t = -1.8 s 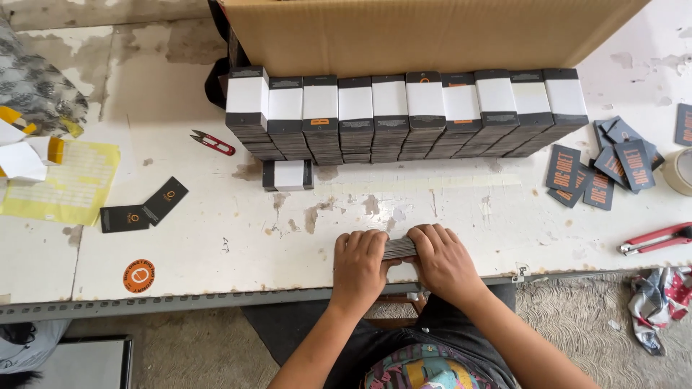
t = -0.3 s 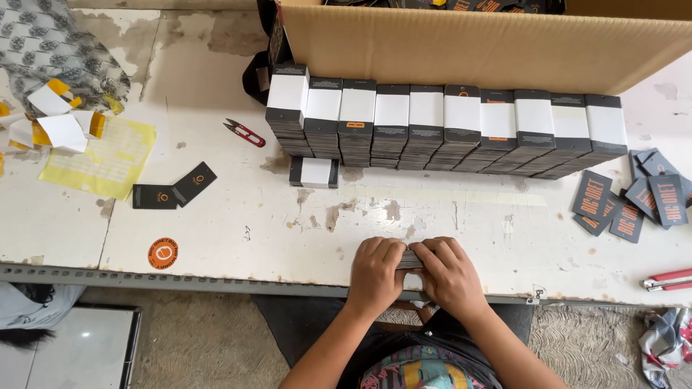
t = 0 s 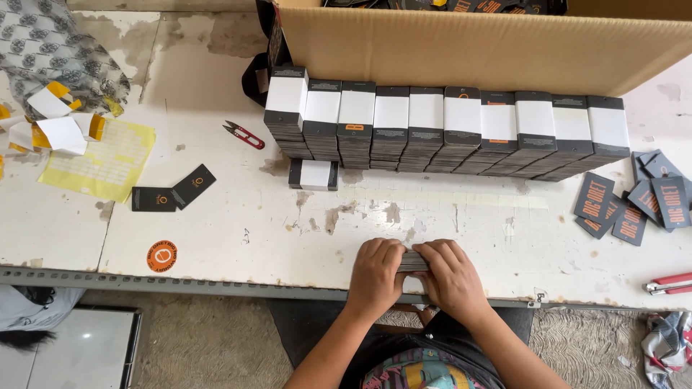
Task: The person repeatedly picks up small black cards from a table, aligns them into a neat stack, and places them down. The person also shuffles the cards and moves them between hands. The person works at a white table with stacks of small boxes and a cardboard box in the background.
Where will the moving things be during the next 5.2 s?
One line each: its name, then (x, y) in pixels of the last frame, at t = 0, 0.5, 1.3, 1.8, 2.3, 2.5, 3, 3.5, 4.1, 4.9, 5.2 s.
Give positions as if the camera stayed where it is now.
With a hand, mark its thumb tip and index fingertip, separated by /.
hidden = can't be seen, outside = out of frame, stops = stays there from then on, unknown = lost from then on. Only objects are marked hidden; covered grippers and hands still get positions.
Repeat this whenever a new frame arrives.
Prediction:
stack of black cards: (412, 260) (421, 254) (395, 233) (398, 231) (391, 224) (391, 224) (381, 218) (392, 216) (393, 218) (392, 226) (398, 217)
left hand: (397, 264)/(404, 253) (415, 259)/(390, 234) (414, 257)/(415, 225) (404, 241)/(411, 227) (402, 233)/(399, 213) (405, 233)/(400, 218) (392, 225)/(391, 206) (392, 220)/(387, 201) (393, 225)/(390, 205) (402, 231)/(403, 218) (393, 229)/(395, 215)
right hand: (418, 269)/(415, 247) (425, 259)/(431, 244) (382, 260)/(392, 195) (400, 263)/(402, 175) (444, 190)/(436, 167) (442, 221)/(446, 167) (435, 200)/(445, 165) (406, 226)/(421, 190) (412, 219)/(424, 183) (431, 208)/(442, 169) (398, 235)/(413, 175)

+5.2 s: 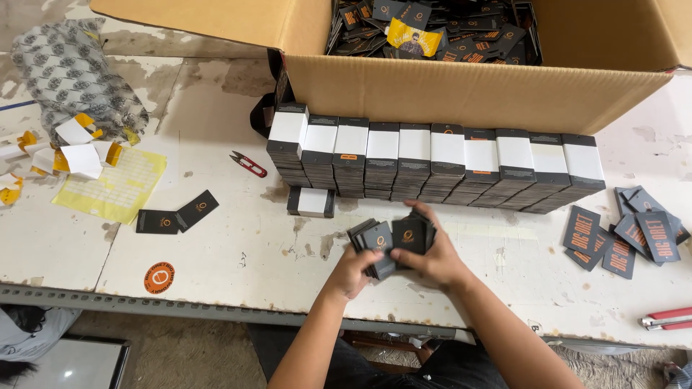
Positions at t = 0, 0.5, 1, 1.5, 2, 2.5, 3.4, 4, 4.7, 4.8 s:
stack of black cards: (389, 242) (390, 248) (393, 246) (392, 243) (438, 224) (433, 229) (424, 233) (437, 226) (418, 232) (413, 235)
right hand: (390, 259)/(404, 202) (388, 272)/(403, 199) (397, 278)/(411, 195) (403, 253)/(423, 196) (419, 225)/(436, 193) (409, 237)/(427, 190) (398, 274)/(421, 189) (416, 234)/(433, 193) (398, 244)/(411, 202) (399, 244)/(406, 205)

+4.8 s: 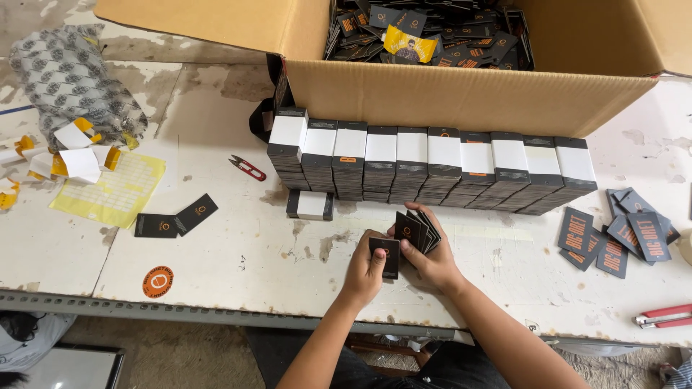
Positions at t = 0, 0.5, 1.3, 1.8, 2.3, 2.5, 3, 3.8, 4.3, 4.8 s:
stack of black cards: (412, 234) (402, 252) (416, 262) (416, 262) (412, 265) (415, 270) (412, 266) (413, 268) (412, 266) (409, 260)
left hand: (380, 247)/(389, 250) (353, 246)/(376, 220) (393, 237)/(401, 226) (394, 238)/(401, 228) (410, 280)/(409, 253) (414, 283)/(413, 257) (419, 282)/(409, 247) (423, 285)/(407, 235) stops
right hand: (398, 243)/(405, 205) (402, 270)/(412, 245) (422, 274)/(426, 233) (411, 287)/(423, 242) (416, 280)/(421, 249) (421, 281)/(424, 254) (440, 286)/(442, 275) (440, 286)/(441, 281) (442, 273)/(436, 275) (437, 278)/(434, 283)

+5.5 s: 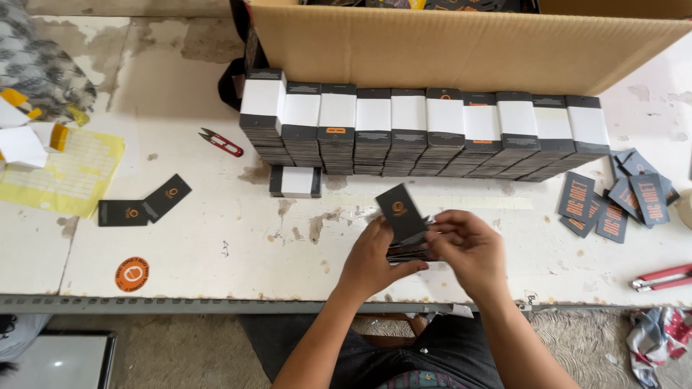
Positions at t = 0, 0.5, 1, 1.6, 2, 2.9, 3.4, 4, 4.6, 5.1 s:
black card with orange logo: (401, 213) (202, 221) stops
black BIG ORET card: (612, 223) (612, 223) (612, 223) (599, 225) (525, 261) (443, 255) hidden hidden hidden hidden
black BIG ORET card: (576, 196) (576, 196) (576, 196) (576, 196) (515, 218) stops
black BIG ORET card: (584, 217) (584, 217) (584, 217) (584, 217) (499, 230) stops
left hand: (427, 265)/(408, 222) (422, 260)/(406, 227) (403, 256)/(406, 232) (420, 255)/(412, 232) (419, 252)/(412, 231) (410, 256)/(410, 231) (406, 268)/(411, 233) (400, 257)/(409, 230) (417, 274)/(407, 221) (418, 253)/(411, 228)
right hand: (427, 238)/(436, 222) (274, 257)/(255, 236) (523, 255)/(516, 252) (570, 244)/(586, 236) (517, 270)/(529, 250) (455, 258)/(465, 227) (441, 247)/(455, 237) (484, 258)/(449, 244) (427, 251)/(456, 213) (430, 255)/(453, 212)

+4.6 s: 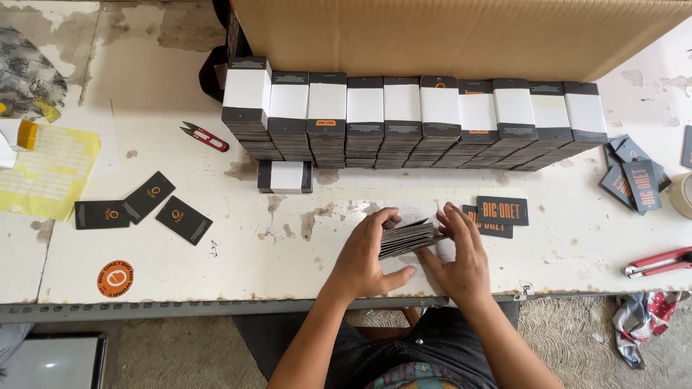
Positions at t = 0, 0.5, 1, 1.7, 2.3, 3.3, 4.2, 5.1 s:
black BIG ORET card: (503, 211) (503, 211) (488, 221) (455, 249) (450, 256) hidden hidden hidden
left hand: (409, 271)/(398, 217) (410, 249)/(402, 223) (409, 251)/(404, 226) (414, 253)/(406, 226) (409, 254)/(404, 226) (367, 222)/(381, 203) (401, 260)/(386, 219) (386, 255)/(402, 233)
right hand: (420, 247)/(448, 207) (422, 251)/(446, 206) (497, 226)/(497, 226) (460, 250)/(469, 244) (451, 256)/(459, 259) (408, 256)/(417, 231) (410, 253)/(417, 233) (414, 259)/(422, 233)

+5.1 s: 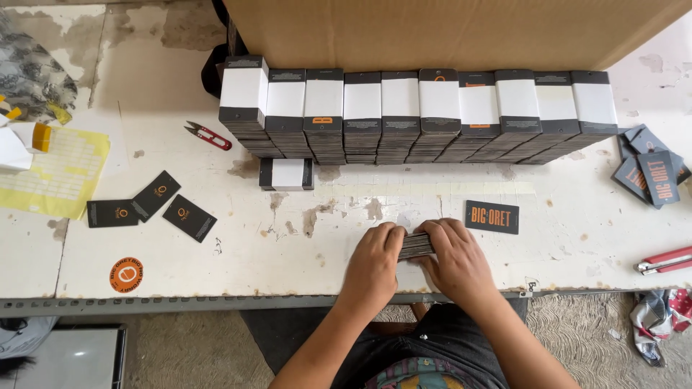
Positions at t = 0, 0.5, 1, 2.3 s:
stack of black cards: (415, 245) (413, 247) (411, 247) (389, 218)
black BIG ORET card: (492, 217) (505, 222) (592, 179) (592, 179)
left hand: (386, 253)/(402, 231) (401, 256)/(404, 236) (395, 258)/(402, 236) (394, 235)/(378, 210)
right hand: (415, 256)/(423, 230) (505, 231)/(507, 216) (416, 264)/(419, 222) (397, 229)/(406, 210)

